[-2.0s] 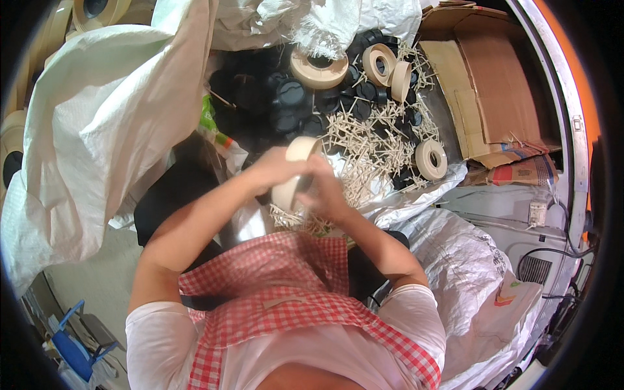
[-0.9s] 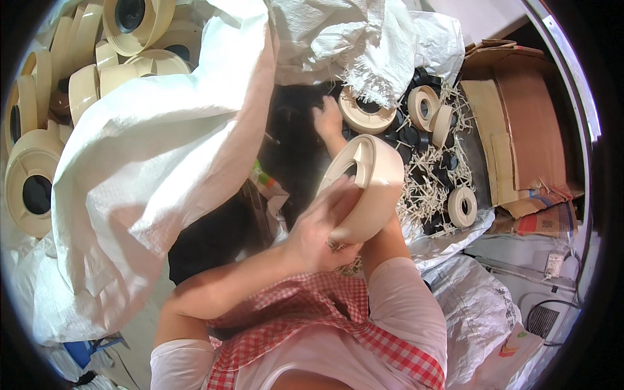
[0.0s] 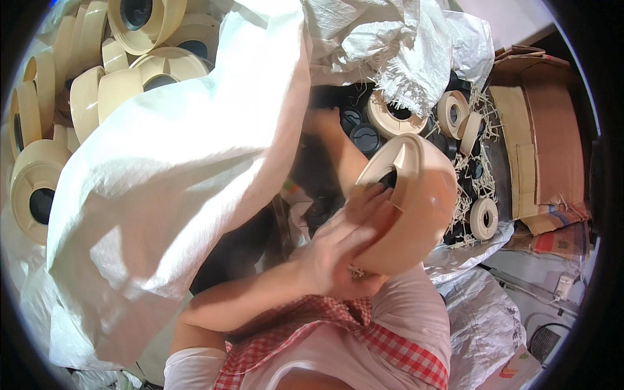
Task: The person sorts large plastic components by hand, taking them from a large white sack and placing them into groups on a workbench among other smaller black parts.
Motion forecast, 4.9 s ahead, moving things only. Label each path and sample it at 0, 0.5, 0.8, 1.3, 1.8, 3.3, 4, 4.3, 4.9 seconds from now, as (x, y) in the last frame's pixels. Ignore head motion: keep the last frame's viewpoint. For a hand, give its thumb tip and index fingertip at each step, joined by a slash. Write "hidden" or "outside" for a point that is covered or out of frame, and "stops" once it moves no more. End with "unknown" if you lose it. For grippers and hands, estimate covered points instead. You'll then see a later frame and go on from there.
beige plastic wheel: (405, 205) (420, 212) (419, 202) (442, 224) (369, 215) hidden (342, 212) stops
beige plastic wheel: (397, 114) (397, 114) (397, 114) (397, 114) (397, 114) (368, 170) (379, 251) (390, 227) (387, 233)
beige plastic wheel: hidden hidden hidden hidden hidden (390, 212) (408, 225) stops
left hand: (377, 261)/(390, 214) (390, 264)/(413, 215) (390, 262)/(411, 214) (397, 297)/(429, 245) (379, 220)/(382, 202) (380, 181)/(369, 162) (391, 251)/(393, 231) (388, 247)/(392, 220) (389, 256)/(392, 229)
right hand: (304, 121)/(313, 118) (293, 128)/(295, 127) (296, 126)/(297, 128) (392, 138)/(382, 132) (393, 238)/(410, 214) (380, 207)/(382, 203) (381, 268)/(388, 257) (380, 247)/(393, 221) (369, 249)/(376, 228)

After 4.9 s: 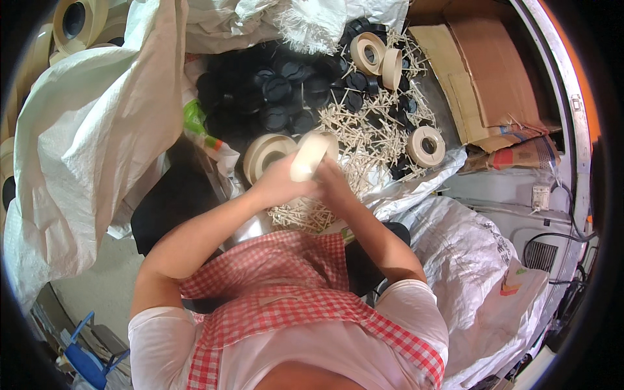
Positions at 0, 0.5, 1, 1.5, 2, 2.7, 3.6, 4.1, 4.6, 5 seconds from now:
beige plastic wheel: (310, 161) (304, 155) (304, 156) (303, 157) (270, 161) stops
beige plastic wheel: (426, 146) (426, 146) (426, 146) (426, 146) (422, 147) (337, 130) (334, 165) (321, 174) (326, 160) (308, 185)
black round cap: hidden hidden hidden hidden hidden hidden (341, 171) (335, 178) (327, 185) (320, 192)
left hand: (317, 182)/(316, 158) (313, 174)/(312, 152) (313, 182)/(313, 158) (309, 177)/(303, 151) (251, 153)/(246, 131) (303, 140)/(303, 126) (334, 166)/(335, 157) (327, 185)/(335, 168) (327, 184)/(331, 162) (318, 164)/(318, 165)
right hand: (306, 189)/(307, 167) (304, 181)/(305, 157) (303, 196)/(302, 175) (306, 188)/(307, 163) (408, 165)/(423, 152) (364, 143)/(356, 143) (345, 163)/(344, 154) (319, 200)/(320, 174) (316, 183)/(315, 163) (318, 198)/(312, 181)

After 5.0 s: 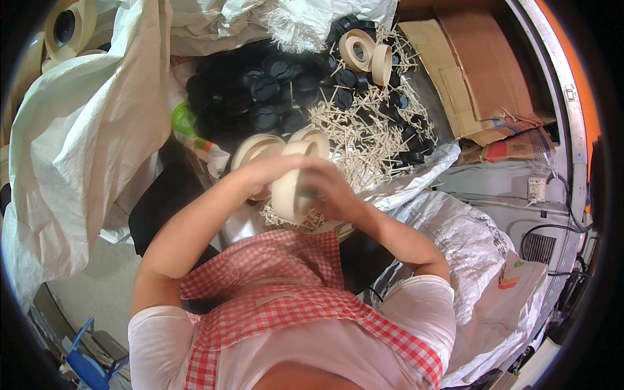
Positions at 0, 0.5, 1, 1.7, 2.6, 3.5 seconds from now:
beige plastic wheel: (295, 183) (305, 154) (294, 151) (284, 162) stops
beige plastic wheel: (381, 64) (381, 64) (381, 64) (351, 78) (293, 110) (294, 109)
black round cap: (308, 190) (302, 170) (297, 153) (284, 161) stops
left hand: (306, 162)/(307, 163) (310, 171)/(311, 154) (288, 152)/(289, 126) (280, 125)/(265, 104) (302, 132)/(291, 113) (303, 134)/(292, 114)
right hand: (308, 196)/(301, 179) (299, 200)/(296, 174) (316, 166)/(318, 160) (338, 112)/(342, 104) (346, 157)/(349, 151) (354, 155)/(355, 153)

